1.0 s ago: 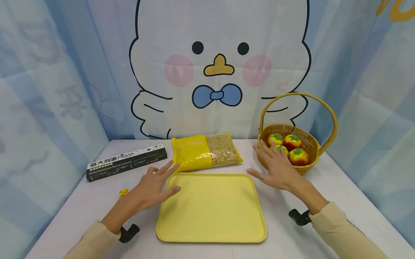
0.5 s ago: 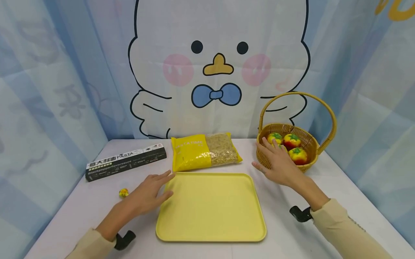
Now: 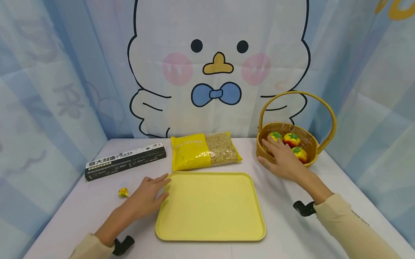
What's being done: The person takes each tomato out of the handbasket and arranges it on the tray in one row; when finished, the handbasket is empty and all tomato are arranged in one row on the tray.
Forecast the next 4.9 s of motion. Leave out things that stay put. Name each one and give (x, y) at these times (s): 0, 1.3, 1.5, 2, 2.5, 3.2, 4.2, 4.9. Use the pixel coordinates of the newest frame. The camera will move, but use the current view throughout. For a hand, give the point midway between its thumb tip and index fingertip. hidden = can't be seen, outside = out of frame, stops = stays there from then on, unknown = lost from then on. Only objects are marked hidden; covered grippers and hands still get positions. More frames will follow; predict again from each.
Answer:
right hand: (260, 150) (276, 141) (279, 141) (282, 140) (282, 140) (280, 144) (278, 149) (276, 149)

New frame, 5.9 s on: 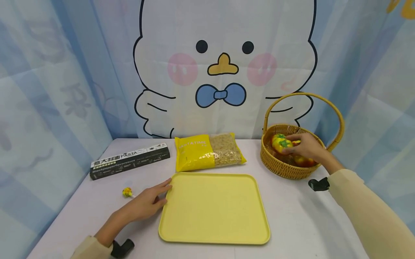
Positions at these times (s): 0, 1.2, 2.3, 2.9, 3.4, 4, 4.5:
yellow-red tomato: (283, 146) (280, 141) (266, 144) (255, 151) (245, 155) (233, 157) (226, 159)
right hand: (283, 145) (282, 139) (268, 143) (258, 149) (248, 152) (236, 154) (229, 157)

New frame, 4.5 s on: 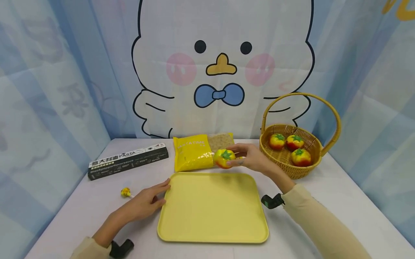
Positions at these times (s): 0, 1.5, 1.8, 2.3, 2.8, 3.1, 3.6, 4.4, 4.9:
yellow-red tomato: (225, 158) (191, 173) (187, 174) (183, 174) (182, 175) stops
right hand: (227, 156) (193, 170) (190, 171) (185, 171) (184, 173) (183, 173) (183, 173) (198, 164) (219, 151)

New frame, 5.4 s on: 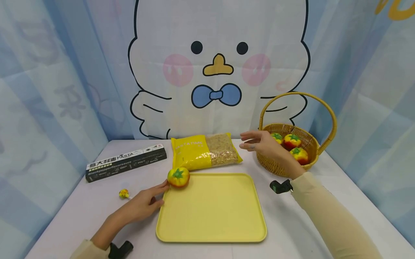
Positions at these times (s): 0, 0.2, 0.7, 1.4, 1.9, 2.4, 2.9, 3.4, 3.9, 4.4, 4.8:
yellow-red tomato: (299, 156) (299, 156) (299, 156) (299, 156) (299, 156) (299, 156) (298, 156) (296, 156) (294, 156) (290, 152) (285, 148)
right hand: (241, 141) (249, 140) (270, 138) (291, 140) (294, 146) (295, 150) (296, 152) (295, 154) (294, 153) (289, 149) (283, 144)

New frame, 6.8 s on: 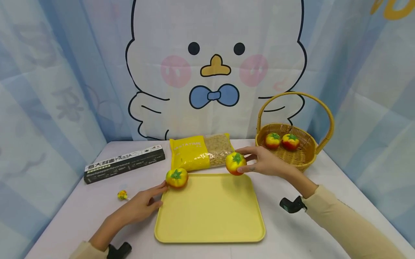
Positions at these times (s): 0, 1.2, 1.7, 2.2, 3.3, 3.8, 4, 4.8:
yellow-red tomato: (235, 163) (207, 175) (201, 176) (199, 178) stops
right hand: (237, 161) (207, 171) (202, 172) (200, 174) (199, 174) (200, 174) (200, 174) (223, 156)

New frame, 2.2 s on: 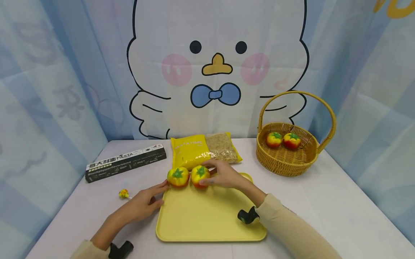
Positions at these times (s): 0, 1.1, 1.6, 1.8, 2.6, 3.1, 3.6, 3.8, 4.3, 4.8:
right hand: (201, 173) (201, 173) (201, 173) (202, 173) (225, 155) (250, 141) (267, 133) (271, 133) (278, 134) (278, 136)

